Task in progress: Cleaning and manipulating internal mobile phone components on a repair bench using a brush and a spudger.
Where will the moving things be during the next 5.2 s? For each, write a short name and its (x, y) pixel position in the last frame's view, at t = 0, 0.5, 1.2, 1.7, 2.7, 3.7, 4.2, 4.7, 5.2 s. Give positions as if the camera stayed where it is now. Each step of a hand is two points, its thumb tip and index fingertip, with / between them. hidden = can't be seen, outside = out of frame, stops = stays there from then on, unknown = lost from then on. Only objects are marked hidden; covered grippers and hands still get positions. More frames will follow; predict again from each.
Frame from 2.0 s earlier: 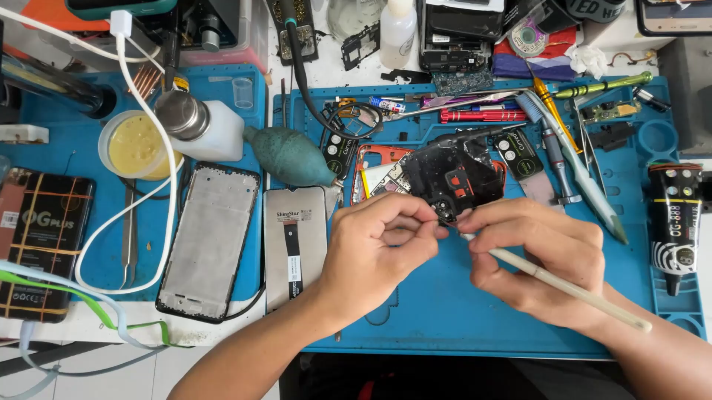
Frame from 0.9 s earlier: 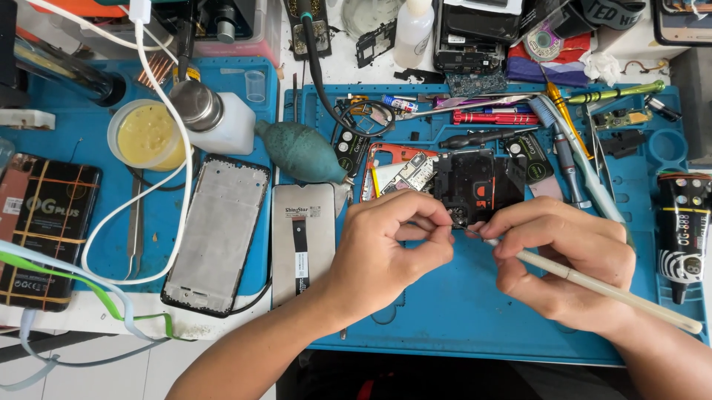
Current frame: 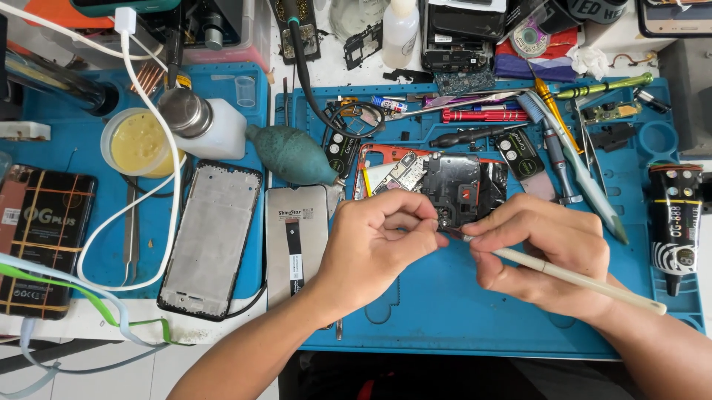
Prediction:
black plastic phone motherboard cover: (459, 190) (459, 194) (457, 201) (467, 200) (481, 203) (475, 203) (474, 201) (472, 204) (468, 203)
cream-handled blade tool (spudger): (560, 272) (551, 281) (547, 279) (573, 267) (592, 280) (577, 259) (592, 263) (574, 266) (587, 253)
left hand: (438, 232)/(434, 228) (434, 228)/(433, 231) (436, 238)/(433, 240) (439, 235)/(443, 236) (436, 232)/(447, 240) (434, 229)/(442, 237) (430, 228)/(441, 236) (436, 232)/(442, 238) (431, 223)/(441, 227)
right hand: (472, 250)/(477, 246) (467, 255)/(475, 251) (465, 264)/(475, 258) (483, 255)/(492, 254) (493, 257)/(500, 260) (483, 258)/(491, 254) (493, 253)/(502, 257) (483, 257)/(491, 255) (495, 253)/(503, 252)

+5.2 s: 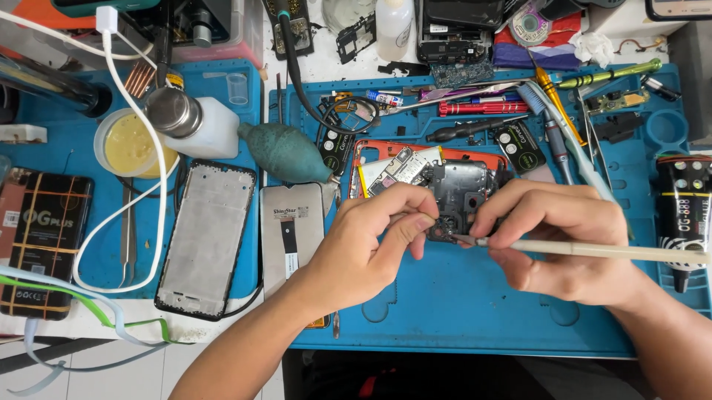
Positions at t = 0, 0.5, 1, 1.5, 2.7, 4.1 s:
black plastic phone motherboard cover: (462, 198) (460, 187) (487, 197) (505, 175) (508, 165) (512, 164)
cream-handled blade tool (spudger): (584, 249) (621, 200) (604, 185) (630, 165) (621, 155) (618, 155)
left hand: (424, 220)/(434, 223) (415, 208)/(427, 209) (431, 227)/(438, 223) (428, 212)/(423, 222) (423, 227)/(426, 228) (377, 108)/(419, 73)
right hand: (491, 250)/(499, 248) (564, 189)/(560, 162) (493, 210)/(513, 177) (515, 179)/(536, 147) (516, 171)/(537, 142) (518, 166)/(536, 153)

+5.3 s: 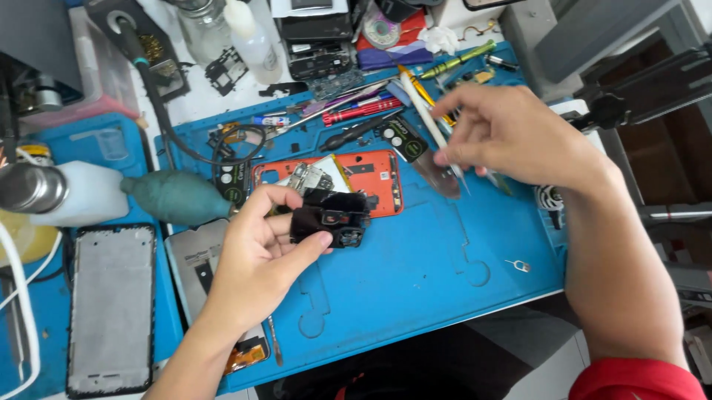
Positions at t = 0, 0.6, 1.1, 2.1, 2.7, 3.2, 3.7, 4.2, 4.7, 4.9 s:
black plastic phone motherboard cover: (330, 219) (318, 213) (314, 206) (303, 208) (298, 207) (296, 207) (293, 206) (294, 204) (316, 212) (318, 211)
cream-handled blade tool (spudger): (433, 130) (403, 169) (403, 169) (403, 169) (403, 169) (403, 169) (403, 169) (408, 170) (420, 195) (417, 207)
pale blue-green toothbrush: (456, 133) (453, 143) (415, 191) (418, 187) (404, 231) (410, 208) (419, 140) stops
left hand: (327, 237)/(303, 213) (318, 235)/(302, 174) (316, 229)/(305, 191) (306, 225)/(288, 206) (303, 223)/(276, 209) (299, 223)/(269, 210) (298, 224)/(268, 210) (298, 224)/(281, 206) (312, 233)/(299, 196) (314, 232)/(301, 195)
right hand: (439, 158)/(433, 126) (441, 137)/(440, 112) (427, 200)/(399, 179) (425, 196)/(408, 173) (421, 247)/(394, 234) (429, 212)/(397, 201) (436, 144)/(460, 147) (437, 215)/(411, 167) (396, 227)/(397, 211) (386, 235)/(393, 223)

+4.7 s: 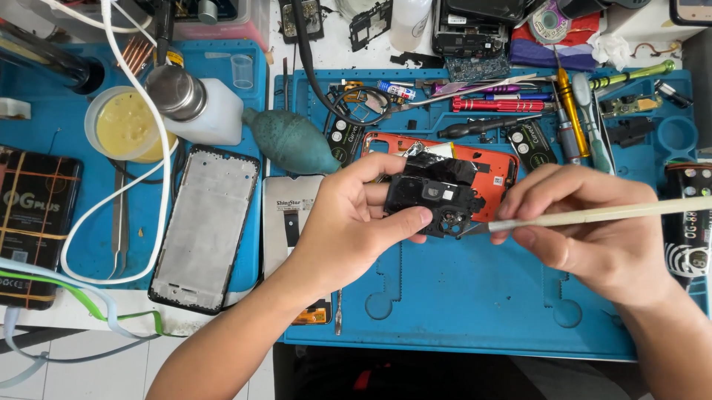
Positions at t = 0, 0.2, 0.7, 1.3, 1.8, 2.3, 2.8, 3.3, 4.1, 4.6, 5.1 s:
black plastic phone motherboard cover: (433, 197) (433, 196) (434, 197) (430, 198) (422, 200) (422, 200) (425, 207) (426, 208) stops
cream-handled blade tool (spudger): (595, 214) (583, 227) (582, 223) (584, 237) (591, 234) (586, 231) (578, 225) (568, 218) (595, 221) (594, 217) (582, 215)
left hand: (428, 217)/(414, 175) (428, 217)/(414, 174) (430, 218)/(416, 176) (431, 217)/(399, 198) (432, 223)/(405, 197) (431, 222)/(397, 201) (431, 224)/(399, 207) (433, 221)/(400, 206) (437, 221)/(397, 206) (435, 221)/(401, 207) (434, 221)/(403, 207)
right hand: (519, 237)/(524, 220) (500, 242)/(515, 232) (498, 236)/(511, 228) (493, 237)/(512, 229) (505, 236)/(520, 231) (505, 234)/(519, 228) (498, 231)/(516, 228) (494, 230)/(515, 226) (503, 228)/(526, 235) (501, 224)/(519, 233) (492, 223)/(519, 230)

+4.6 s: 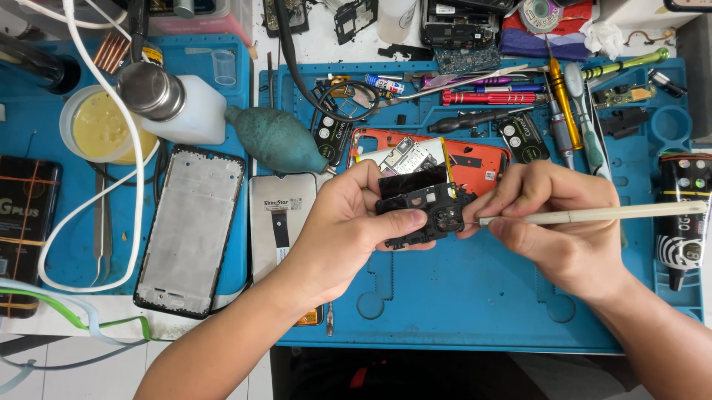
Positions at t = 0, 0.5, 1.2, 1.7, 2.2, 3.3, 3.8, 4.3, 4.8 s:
cream-handled blade tool (spudger): (585, 214) (570, 211) (575, 209) (583, 216) (574, 211) (574, 212) (586, 217) (585, 222) (590, 224)

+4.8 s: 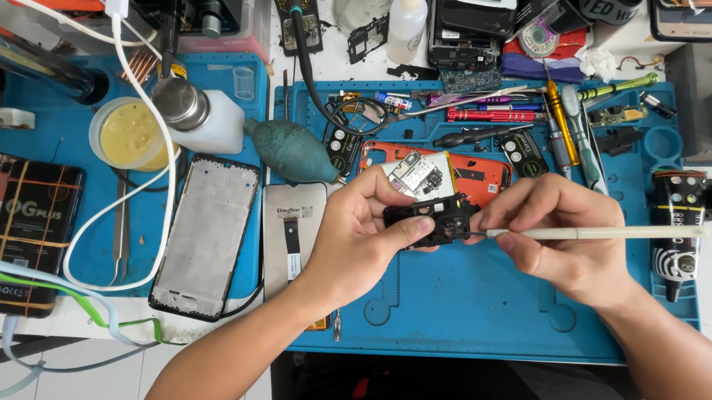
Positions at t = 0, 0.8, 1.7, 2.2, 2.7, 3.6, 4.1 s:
black plastic phone motherboard cover: (429, 220) (429, 224) (425, 218) (414, 215) (419, 217) (425, 223) (420, 225)
cream-handled blade tool (spudger): (586, 232) (578, 229) (584, 233) (626, 213) (565, 199) (560, 211) (623, 200)
left hand: (431, 225)/(404, 213) (432, 229)/(406, 217) (428, 222)/(396, 212) (420, 221)/(371, 218) (428, 226)/(370, 227) (433, 231)/(391, 220) (442, 234)/(409, 234)
right hand: (502, 240)/(522, 235) (493, 238)/(519, 239) (503, 241)/(519, 233) (646, 225)/(570, 195) (489, 196)/(489, 169) (477, 204)/(485, 186) (562, 175)/(540, 153)

